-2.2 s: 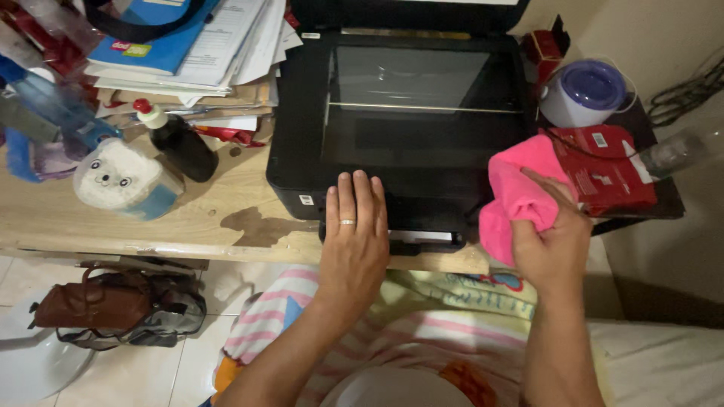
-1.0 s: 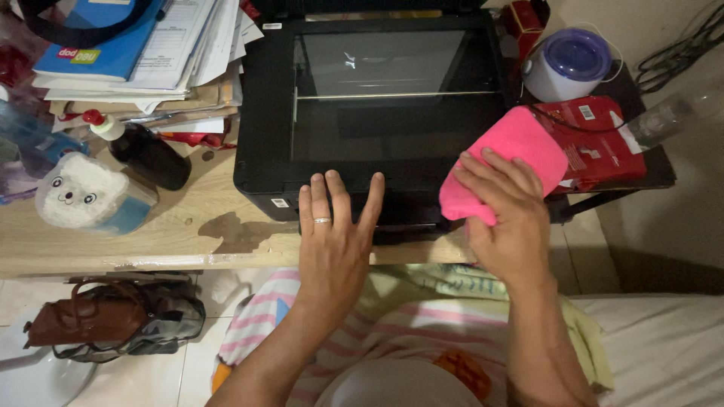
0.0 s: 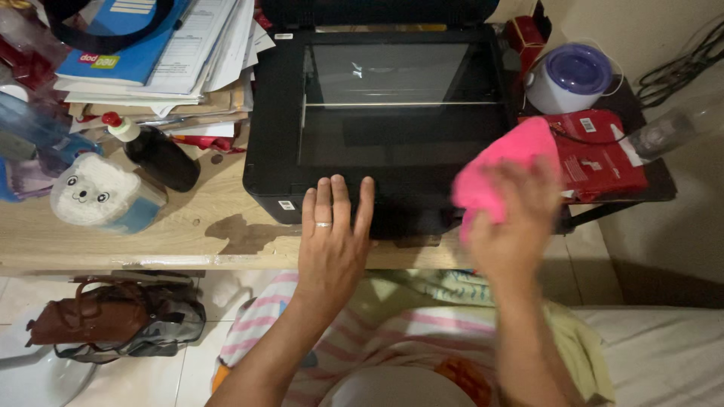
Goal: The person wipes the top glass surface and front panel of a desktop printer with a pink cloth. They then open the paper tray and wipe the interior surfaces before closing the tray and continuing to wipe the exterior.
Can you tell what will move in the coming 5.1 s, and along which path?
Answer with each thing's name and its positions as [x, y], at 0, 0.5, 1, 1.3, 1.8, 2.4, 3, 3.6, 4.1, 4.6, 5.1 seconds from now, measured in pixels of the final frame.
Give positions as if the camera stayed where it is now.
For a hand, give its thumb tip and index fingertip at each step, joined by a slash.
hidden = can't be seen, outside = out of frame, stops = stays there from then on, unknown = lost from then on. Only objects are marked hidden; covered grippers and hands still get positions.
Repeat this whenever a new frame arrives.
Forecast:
pink cloth: [505, 172] [410, 175] [474, 171] [382, 174] [469, 177] [503, 181] [514, 184] [529, 206] [514, 208] [523, 217] [505, 206]
left hand: [374, 237]/[367, 180] [338, 240]/[327, 187] [350, 237]/[325, 185] [346, 251]/[328, 190] [356, 244]/[321, 185] [375, 245]/[346, 193] [389, 221]/[363, 182] [422, 215]/[397, 177] [421, 215]/[394, 178] [420, 214]/[394, 176] [469, 213]/[462, 175]
right hand: [489, 212]/[486, 172] [348, 201]/[349, 169] [427, 198]/[438, 159] [338, 211]/[335, 173] [421, 212]/[438, 160] [462, 216]/[471, 168] [517, 187]/[528, 156] [536, 204]/[547, 187] [526, 201]/[528, 189] [527, 218]/[534, 203] [513, 203]/[511, 192]

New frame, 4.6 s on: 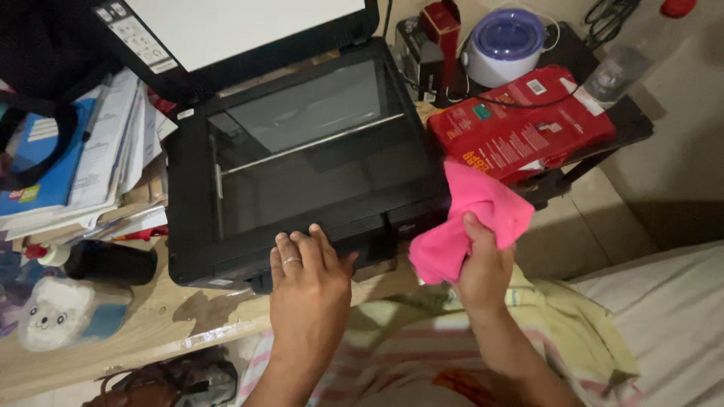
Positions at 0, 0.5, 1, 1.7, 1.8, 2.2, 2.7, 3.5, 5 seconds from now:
pink cloth: [468, 219] [455, 207] [467, 197] [464, 203] [460, 197] [438, 146] [437, 195] [424, 124] [395, 75]
left hand: [351, 255]/[310, 226] [400, 239]/[378, 204] [434, 235]/[431, 188] [437, 232]/[433, 186] [437, 234]/[432, 189] [454, 216]/[429, 189] [450, 205]/[423, 181] [455, 187]/[428, 176] [448, 206]/[426, 183]
right hand: [471, 220]/[476, 200] [460, 203]/[458, 189] [458, 210]/[457, 191] [454, 213]/[450, 205] [450, 204]/[444, 196] [428, 148]/[427, 128] [430, 204]/[418, 198] [417, 132]/[405, 117] [393, 74]/[386, 61]

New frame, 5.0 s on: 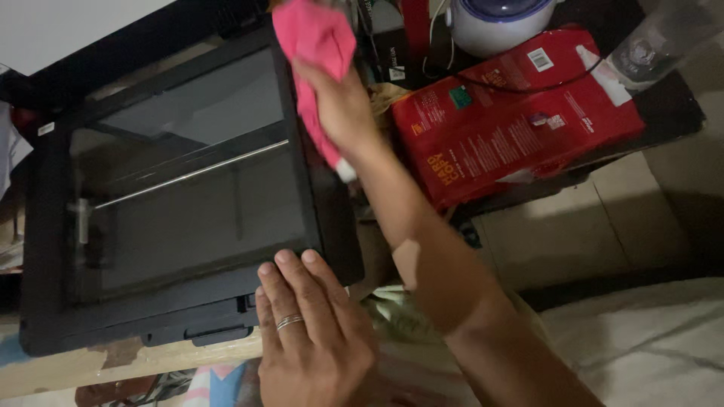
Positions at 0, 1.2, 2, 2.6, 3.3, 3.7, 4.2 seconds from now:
pink cloth: [316, 59] [377, 235] [263, 302] [174, 309] [186, 301] [146, 282] [78, 334]
left hand: [330, 284]/[303, 251] [280, 353]/[231, 294] [165, 349]/[151, 315] [129, 364]/[110, 331] [112, 392]/[88, 365] outside [126, 368]/[79, 337]
right hand: [304, 61]/[306, 36] [369, 239]/[365, 220] [248, 343]/[240, 285] [161, 355]/[112, 313] [173, 338]/[144, 291] [115, 305]/[97, 271] [108, 318]/[89, 278]

